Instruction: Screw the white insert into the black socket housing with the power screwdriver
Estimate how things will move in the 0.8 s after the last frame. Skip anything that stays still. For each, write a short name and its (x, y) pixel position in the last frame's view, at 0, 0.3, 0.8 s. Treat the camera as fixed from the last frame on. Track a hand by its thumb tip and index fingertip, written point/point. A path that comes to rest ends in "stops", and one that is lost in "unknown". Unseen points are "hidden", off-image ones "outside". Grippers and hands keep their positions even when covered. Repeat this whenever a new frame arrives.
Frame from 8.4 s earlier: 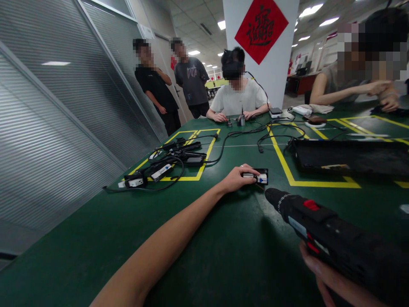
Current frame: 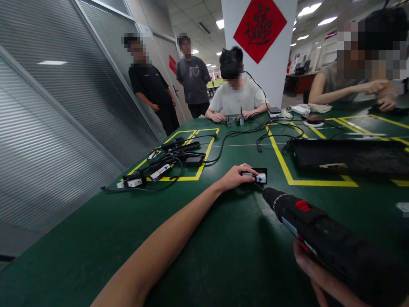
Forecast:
right hand: (293, 256)/(293, 214) (296, 256)/(300, 210) (294, 255)/(295, 224)

